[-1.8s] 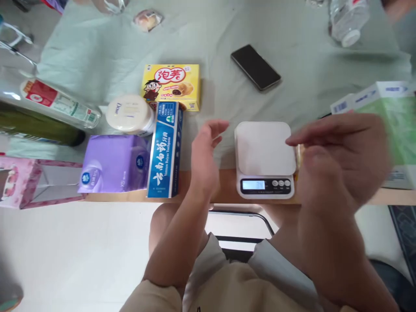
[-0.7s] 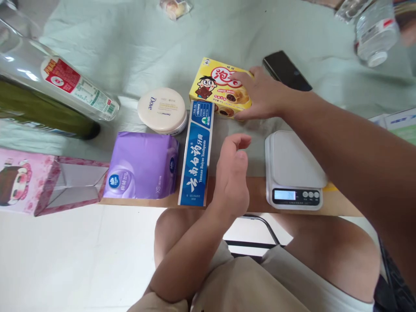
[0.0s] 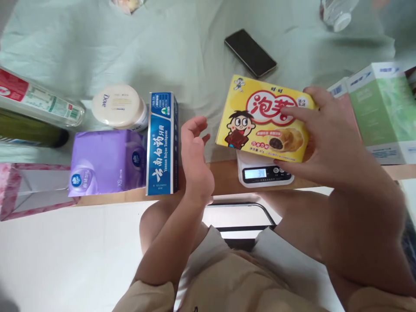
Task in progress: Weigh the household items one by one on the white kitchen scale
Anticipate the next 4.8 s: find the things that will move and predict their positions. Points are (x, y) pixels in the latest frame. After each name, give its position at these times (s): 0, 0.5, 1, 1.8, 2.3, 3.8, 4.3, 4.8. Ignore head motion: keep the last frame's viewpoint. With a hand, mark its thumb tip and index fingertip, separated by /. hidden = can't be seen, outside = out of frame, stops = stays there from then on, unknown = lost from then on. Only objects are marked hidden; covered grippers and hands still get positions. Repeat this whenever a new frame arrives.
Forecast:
yellow cream puff snack box: (266, 119) (265, 114) (278, 121) (278, 121) (278, 121) (321, 62) (326, 62) (322, 68)
left hand: (199, 132)/(203, 122) (237, 132)/(228, 118) (238, 136)/(229, 123) (235, 134)/(228, 126) (237, 133)/(225, 126) (298, 79)/(285, 76) (305, 75)/(303, 65) (312, 78)/(315, 82)
right hand: (270, 158)/(275, 111) (314, 151)/(299, 123) (337, 150)/(323, 117) (340, 151)/(330, 115) (336, 150)/(325, 119) unknown

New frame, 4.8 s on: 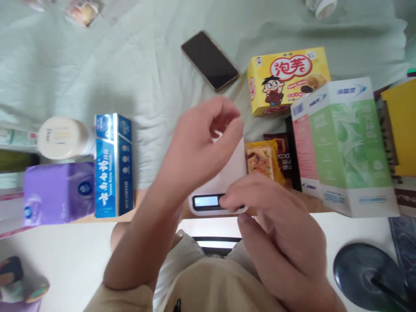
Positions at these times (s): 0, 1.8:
blue toothpaste box: (112, 165) (216, 152)
left hand: (238, 120)/(242, 124) (179, 283)/(213, 204)
right hand: (234, 209)/(208, 205) (201, 226)/(202, 183)

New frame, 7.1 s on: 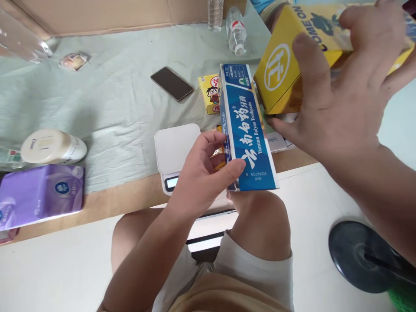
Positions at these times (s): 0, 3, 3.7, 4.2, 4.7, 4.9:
blue toothpaste box: (246, 127) (270, 114) stops
large yellow water carton: (312, 56) hidden hidden (228, 105) stops
purple tissue pack: (41, 194) (41, 194) (41, 194) (41, 194) (6, 211) outside

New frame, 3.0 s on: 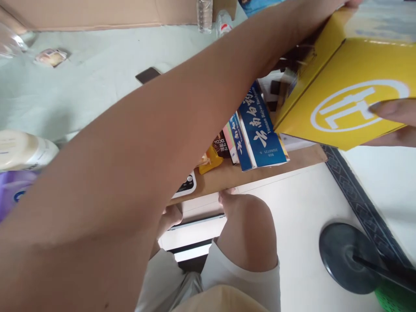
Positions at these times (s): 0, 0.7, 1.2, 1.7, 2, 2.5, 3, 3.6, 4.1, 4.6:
purple tissue pack: (16, 189) (16, 189) (16, 189) (20, 205) outside (142, 149) (153, 149) (153, 149) (155, 149) (150, 151)

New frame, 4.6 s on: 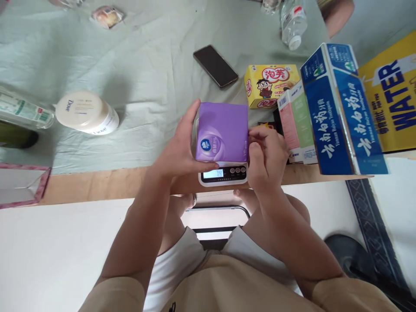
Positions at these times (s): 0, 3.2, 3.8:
purple tissue pack: (222, 133) outside hidden
right hand: (253, 144)/(246, 137) (323, 141)/(294, 158) (202, 138)/(195, 146)

